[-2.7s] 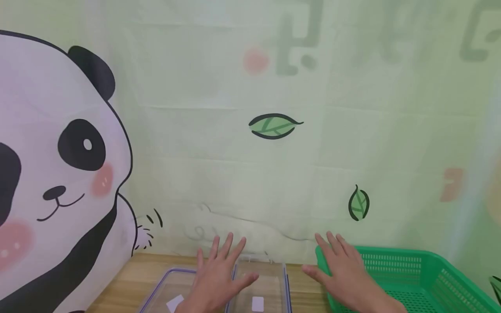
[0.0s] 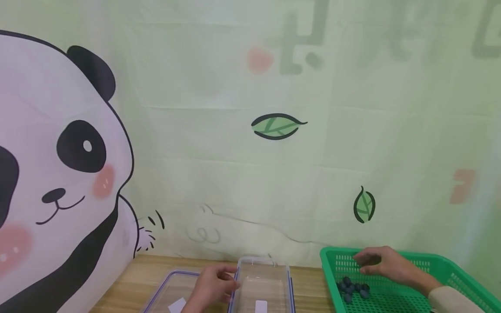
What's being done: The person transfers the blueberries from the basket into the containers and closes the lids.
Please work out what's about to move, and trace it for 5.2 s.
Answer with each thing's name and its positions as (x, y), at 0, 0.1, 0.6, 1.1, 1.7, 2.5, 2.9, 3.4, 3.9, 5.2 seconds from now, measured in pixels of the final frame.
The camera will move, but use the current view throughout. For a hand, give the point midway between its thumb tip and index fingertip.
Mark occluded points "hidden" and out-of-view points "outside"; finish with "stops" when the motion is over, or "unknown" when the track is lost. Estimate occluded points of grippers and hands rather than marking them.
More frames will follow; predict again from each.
blueberry: (366, 288) (366, 288) (366, 288) (366, 288) (367, 290) (350, 240) (348, 228) (325, 241) (308, 252) hidden
right hand: (345, 256) (346, 257) (351, 268) (353, 277) (354, 277) (341, 234) (338, 223) (317, 233) (300, 244) (245, 305)

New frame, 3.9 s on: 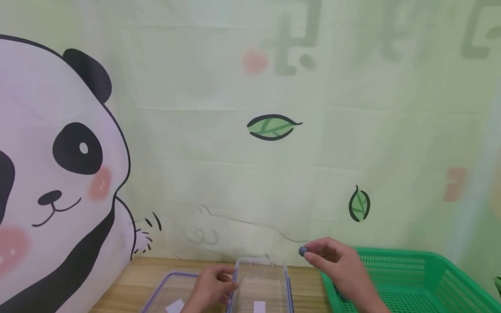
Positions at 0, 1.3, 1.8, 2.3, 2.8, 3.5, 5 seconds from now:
right hand: (296, 243) (242, 305) (241, 307) (244, 303) (257, 277) (290, 251) (329, 226)

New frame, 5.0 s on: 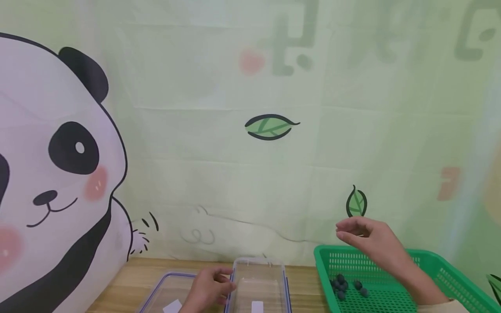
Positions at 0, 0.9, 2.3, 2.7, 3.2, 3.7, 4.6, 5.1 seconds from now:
blueberry: (364, 292) (364, 292) (364, 292) (361, 287) (351, 254) (344, 235) (323, 244) (303, 256)
right hand: (327, 226) (335, 242) (350, 279) (349, 275) (340, 246) (334, 229) (313, 237) (294, 247)

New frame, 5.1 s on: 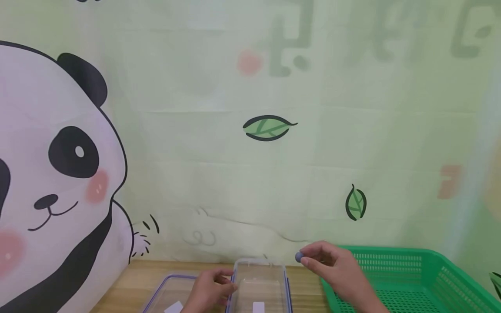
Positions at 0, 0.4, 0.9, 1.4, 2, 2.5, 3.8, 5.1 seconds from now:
blueberry: (300, 256) (272, 280) (250, 311) hidden hidden hidden hidden hidden
right hand: (294, 248) (268, 269) (247, 301) (246, 309) (248, 308) (248, 305) (294, 247) (336, 236)

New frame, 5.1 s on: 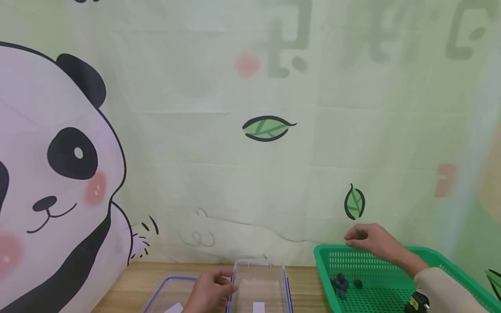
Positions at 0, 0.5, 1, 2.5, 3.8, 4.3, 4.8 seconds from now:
blueberry: (359, 283) (359, 283) (359, 283) (337, 243) (305, 254) (275, 279) (257, 306)
right hand: (335, 236) (342, 251) (345, 266) (326, 237) (299, 245) (271, 270) (254, 293)

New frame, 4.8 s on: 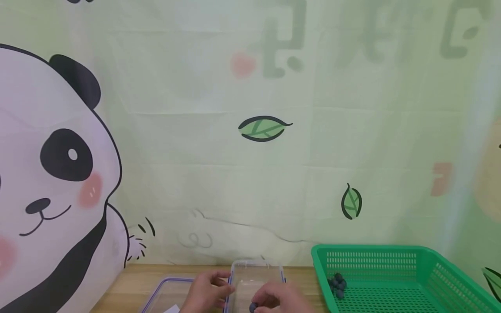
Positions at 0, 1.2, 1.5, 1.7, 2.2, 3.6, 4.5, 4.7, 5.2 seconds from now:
blueberry: hidden (338, 277) (338, 277) (338, 277) (338, 277) (338, 277) (338, 277) (339, 278) (337, 265)
right hand: (251, 294) (246, 311) (246, 307) (252, 296) (272, 267) (325, 234) (325, 269) (326, 271) (323, 256)

